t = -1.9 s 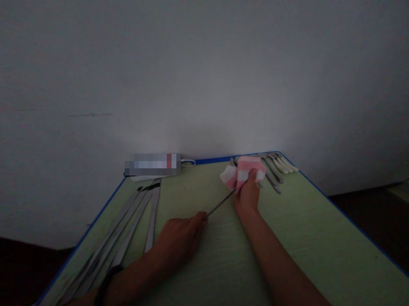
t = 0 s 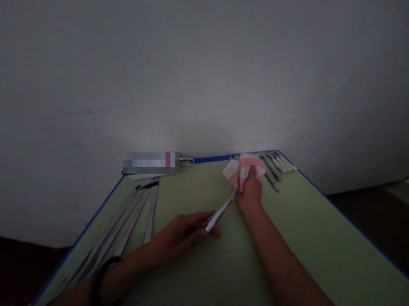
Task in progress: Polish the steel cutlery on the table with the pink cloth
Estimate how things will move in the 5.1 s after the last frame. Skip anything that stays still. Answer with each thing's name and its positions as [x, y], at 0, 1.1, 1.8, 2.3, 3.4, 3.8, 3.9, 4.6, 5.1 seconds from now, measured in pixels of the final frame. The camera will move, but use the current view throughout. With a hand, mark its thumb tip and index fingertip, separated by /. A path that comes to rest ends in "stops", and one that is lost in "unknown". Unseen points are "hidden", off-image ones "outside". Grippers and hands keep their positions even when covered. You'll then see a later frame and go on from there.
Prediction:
pink and white striped cloth: [244, 169] [197, 184] [203, 182] [243, 167] [243, 168] [243, 170] [237, 172] [220, 177] [240, 171]
steel table knife: [231, 199] [211, 185] [209, 189] [228, 190] [227, 192] [231, 189] [226, 193] [215, 196] [226, 196]
left hand: [209, 232]/[219, 227] [201, 204]/[197, 222] [201, 206]/[200, 218] [204, 217]/[200, 233] [207, 219]/[202, 235] [203, 208]/[211, 222] [207, 212]/[207, 229] [206, 213]/[203, 228] [206, 220]/[202, 237]
right hand: [254, 166]/[242, 170] [205, 184]/[200, 205] [210, 180]/[206, 195] [251, 164]/[240, 176] [250, 164]/[243, 175] [251, 165]/[240, 167] [245, 167]/[234, 174] [225, 171]/[222, 190] [248, 164]/[237, 174]

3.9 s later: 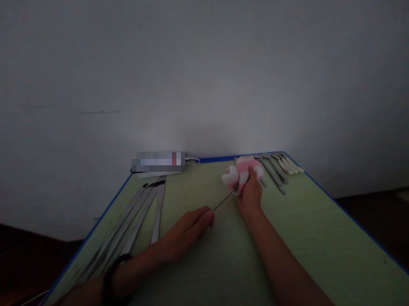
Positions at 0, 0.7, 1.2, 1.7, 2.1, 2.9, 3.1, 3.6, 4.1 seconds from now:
pink and white striped cloth: [242, 173] [226, 177] [246, 171] [211, 182] [219, 176] [218, 177] [212, 181] [245, 171] [234, 172]
steel table knife: [231, 193] [221, 196] [232, 196] [211, 199] [213, 199] [213, 198] [215, 190] [232, 193] [224, 193]
left hand: [213, 212]/[212, 228] [211, 213]/[208, 227] [212, 219]/[207, 236] [207, 208]/[202, 228] [207, 207]/[202, 228] [206, 209]/[201, 229] [206, 206]/[202, 227] [211, 214]/[201, 237] [208, 208]/[199, 230]
right hand: [251, 168]/[239, 175] [231, 171]/[228, 190] [253, 165]/[242, 174] [218, 176]/[215, 196] [229, 171]/[222, 183] [227, 174]/[223, 193] [224, 176]/[219, 194] [255, 164]/[242, 168] [246, 168]/[232, 176]

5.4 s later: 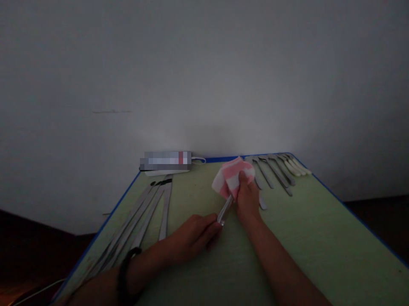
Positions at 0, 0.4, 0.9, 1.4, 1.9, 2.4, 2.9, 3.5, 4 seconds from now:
pink and white striped cloth: [233, 176] [212, 183] [233, 176] [247, 171] [217, 186] [213, 187] stops
steel table knife: [231, 199] [223, 185] [226, 197] [236, 191] [207, 185] [241, 176] [236, 170] [238, 171] [241, 170]
left hand: [220, 224]/[215, 242] [213, 205]/[211, 221] [215, 211]/[216, 225] [220, 213]/[216, 227] [202, 200]/[205, 212] [216, 211]/[219, 227] [222, 223]/[214, 239] [222, 225]/[215, 241] [221, 225]/[219, 238]
right hand: [242, 172]/[235, 188] [219, 183]/[214, 194] [241, 172]/[234, 185] [256, 167]/[247, 180] [229, 173]/[226, 181] [231, 174]/[227, 182] [239, 175]/[239, 175] [245, 179]/[242, 180] [247, 179]/[243, 181]

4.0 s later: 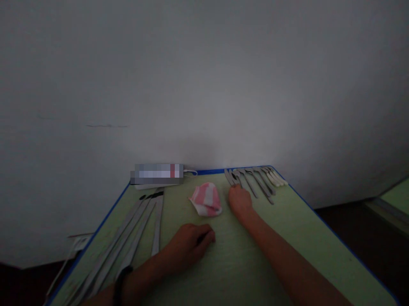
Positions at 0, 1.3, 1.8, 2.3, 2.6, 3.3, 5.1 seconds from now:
pink and white striped cloth: [206, 199] [207, 196] [222, 186] [224, 187] [226, 186] [211, 198] [220, 195]
steel table knife: [231, 182] [240, 193] stops
steel table knife: [158, 224] [174, 235] [200, 208] [203, 197] [205, 208] [213, 214] [219, 203]
left hand: [214, 234]/[211, 248] [178, 238]/[175, 240] [203, 209]/[207, 213] [203, 223]/[203, 196] [207, 225]/[211, 213] [212, 235]/[218, 236] [213, 229]/[211, 223]
right hand: [236, 191]/[232, 192] [215, 200]/[212, 196] [228, 195]/[223, 192] [234, 189]/[229, 184] [237, 188]/[228, 182] [220, 194]/[214, 197] [224, 191]/[221, 194]

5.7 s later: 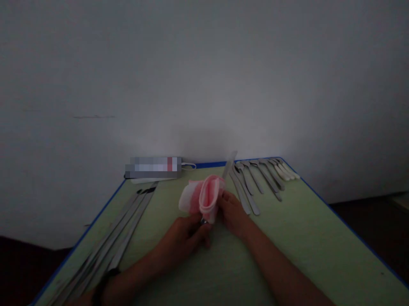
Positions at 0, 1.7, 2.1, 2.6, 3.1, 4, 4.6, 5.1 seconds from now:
pink and white striped cloth: [203, 196] [232, 180] [207, 194] [244, 176] [220, 187] [235, 188] [227, 188] [224, 189]
steel table knife: [217, 194] [227, 206] [209, 209] [232, 203] [214, 206] [224, 213] [218, 215] [217, 214]
left hand: [211, 228]/[207, 239] [213, 238]/[201, 259] [205, 220]/[208, 229] [211, 234]/[215, 239] [202, 221]/[210, 211] [210, 241]/[217, 225] unknown
right hand: [211, 195]/[207, 198] [239, 176]/[232, 178] [214, 191]/[211, 210] [253, 174]/[240, 183] [229, 184]/[222, 188] [240, 183]/[234, 189] [229, 182]/[226, 185] [226, 183]/[222, 186]

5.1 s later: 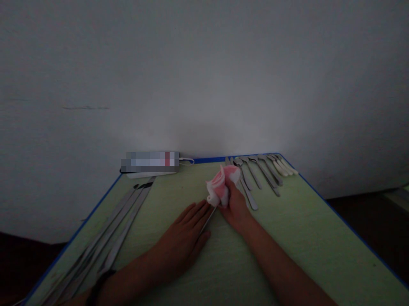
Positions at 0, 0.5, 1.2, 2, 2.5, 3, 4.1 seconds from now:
pink and white striped cloth: [222, 184] [219, 185] [206, 182] [209, 184] [206, 182] [210, 176] [191, 182]
steel table knife: [215, 209] [213, 211] [201, 202] [206, 191] [207, 190] [210, 188] [202, 180]
left hand: [209, 234]/[217, 209] [209, 234]/[217, 210] [201, 217]/[210, 203] [201, 201]/[207, 211] [199, 207]/[203, 211] [204, 207]/[200, 225] [199, 203]/[197, 221]
right hand: [224, 178]/[220, 181] [221, 182]/[216, 186] [207, 177]/[204, 186] [212, 177]/[208, 187] [210, 175]/[205, 186] [218, 171]/[209, 174] [194, 187]/[191, 197]

